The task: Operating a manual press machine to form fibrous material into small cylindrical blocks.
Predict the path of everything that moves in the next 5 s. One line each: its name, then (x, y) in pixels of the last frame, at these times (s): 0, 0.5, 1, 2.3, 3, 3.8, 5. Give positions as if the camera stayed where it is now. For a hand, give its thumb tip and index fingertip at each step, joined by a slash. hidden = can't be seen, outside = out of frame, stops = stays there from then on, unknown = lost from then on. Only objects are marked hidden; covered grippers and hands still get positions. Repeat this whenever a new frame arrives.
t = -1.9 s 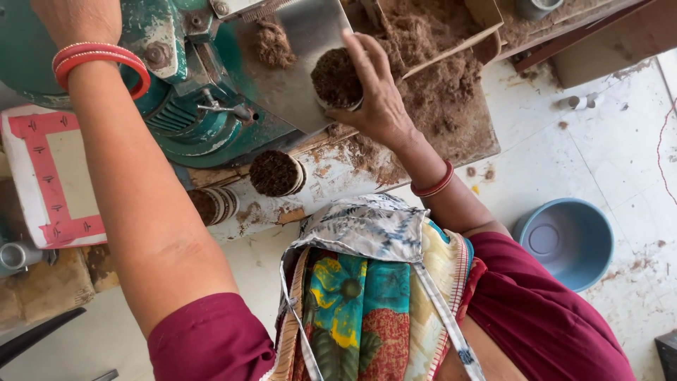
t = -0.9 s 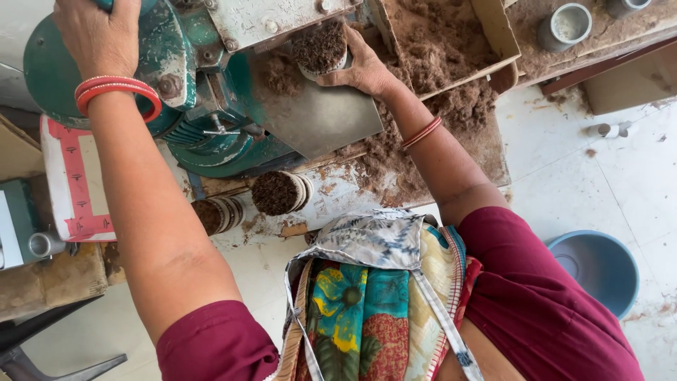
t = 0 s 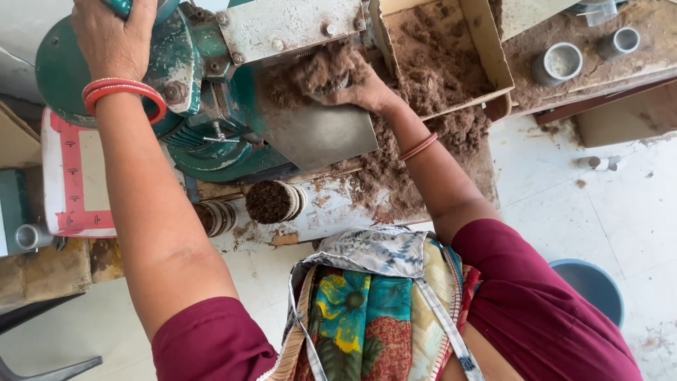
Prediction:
cylindrical bundle of brown fibre with white bands: (329, 70) (331, 74) (328, 61) (332, 69) (332, 56) (329, 69) (335, 79)
left hand: (143, 0)/outside outside outside stops
right hand: (327, 99)/(345, 45) (329, 106)/(343, 49) (326, 81)/(345, 30) (332, 97)/(339, 52) (320, 77)/(327, 35) (329, 95)/(342, 62) (334, 113)/(355, 57)

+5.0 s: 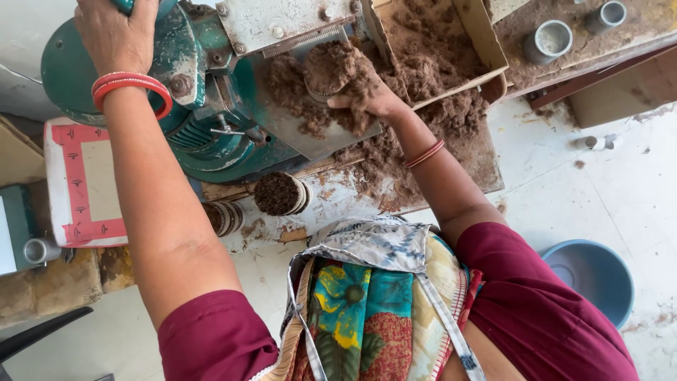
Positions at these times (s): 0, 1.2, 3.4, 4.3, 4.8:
cylindrical bundle of brown fibre with white bands: (329, 71) (322, 71) (315, 58) (326, 71) (319, 56)
right hand: (331, 104)/(347, 48) (326, 102)/(332, 43) (317, 87)/(322, 42) (333, 109)/(338, 49) (315, 84)/(320, 43)

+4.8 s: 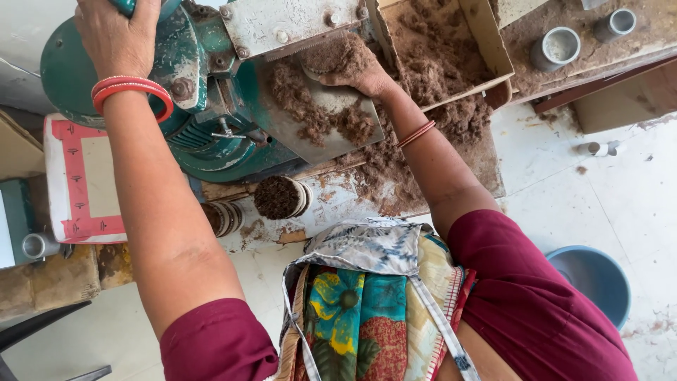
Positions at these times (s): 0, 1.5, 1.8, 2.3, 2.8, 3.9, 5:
cylindrical bundle of brown fibre with white bands: (327, 57) (320, 53) (324, 50) (329, 75) (320, 60) (326, 68) (331, 76)
left hand: outside (151, 0)/outside (149, 2)/outside outside outside (144, 8)/outside (146, 3)/outside
right hand: (322, 86)/(329, 43) (320, 75)/(320, 51) (316, 68)/(315, 38) (334, 109)/(338, 51) (325, 78)/(336, 32) (327, 94)/(337, 42) (342, 111)/(343, 55)

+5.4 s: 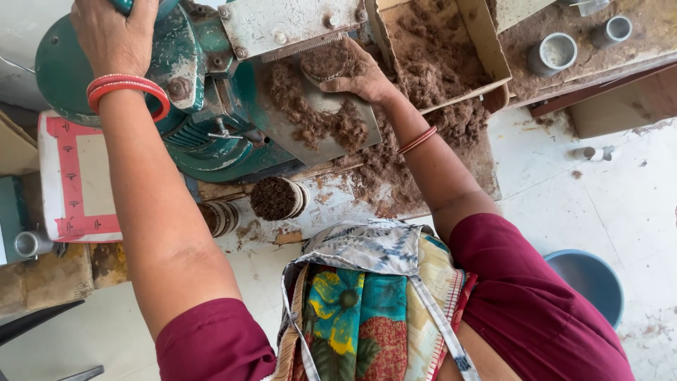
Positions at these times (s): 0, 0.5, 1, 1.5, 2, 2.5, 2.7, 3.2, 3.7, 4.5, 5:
cylindrical bundle of brown fibre with white bands: (325, 61) (323, 52) (339, 80) (325, 64) (319, 48) (332, 83) (329, 73) (320, 55) (325, 65) (319, 57) (323, 65)
right hand: (325, 88)/(343, 37) (316, 63)/(318, 38) (374, 107)/(379, 52) (325, 93)/(343, 39) (315, 59)/(315, 35) (344, 114)/(348, 57) (330, 106)/(344, 45) (319, 76)/(338, 29) (327, 95)/(346, 36) (320, 79)/(336, 27) (325, 96)/(343, 40)

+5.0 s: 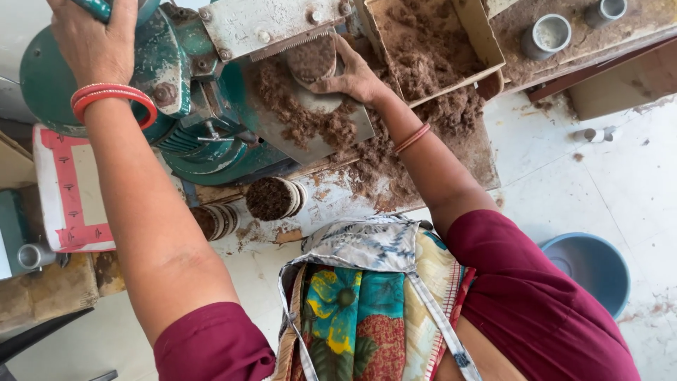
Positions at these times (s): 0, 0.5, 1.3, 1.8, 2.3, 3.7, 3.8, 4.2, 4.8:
cylindrical bundle of brown fibre with white bands: (312, 60) (317, 64) (313, 54) (313, 66) (307, 46) (308, 47) (306, 46) (320, 75) (309, 50)
left hand: (126, 3)/outside (123, 14)/(98, 3) outside (124, 2)/(102, 0) outside outside outside (124, 3)/outside outside
right hand: (316, 92)/(331, 34) (317, 96)/(327, 37) (314, 81)/(323, 29) (317, 98)/(329, 40) (305, 64)/(310, 28) (300, 54)/(307, 35) (305, 64)/(322, 29) (333, 110)/(332, 47) (306, 70)/(317, 25)

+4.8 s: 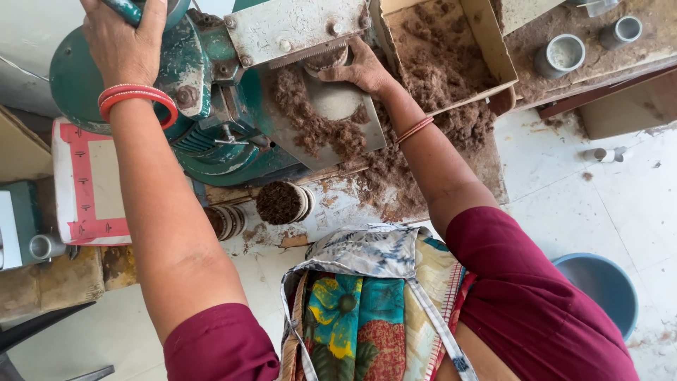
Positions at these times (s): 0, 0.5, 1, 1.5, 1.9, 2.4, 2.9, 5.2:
cylindrical bundle of brown fibre with white bands: (325, 59) (335, 80) (329, 68) (326, 52) (336, 83) (325, 64) (330, 73) (241, 221)
right hand: (322, 78)/(334, 35) (338, 112)/(348, 52) (327, 99)/(336, 42) (321, 73)/(331, 33) (347, 119)/(348, 60) (324, 84)/(340, 37) (331, 104)/(341, 48) (273, 209)/(249, 176)

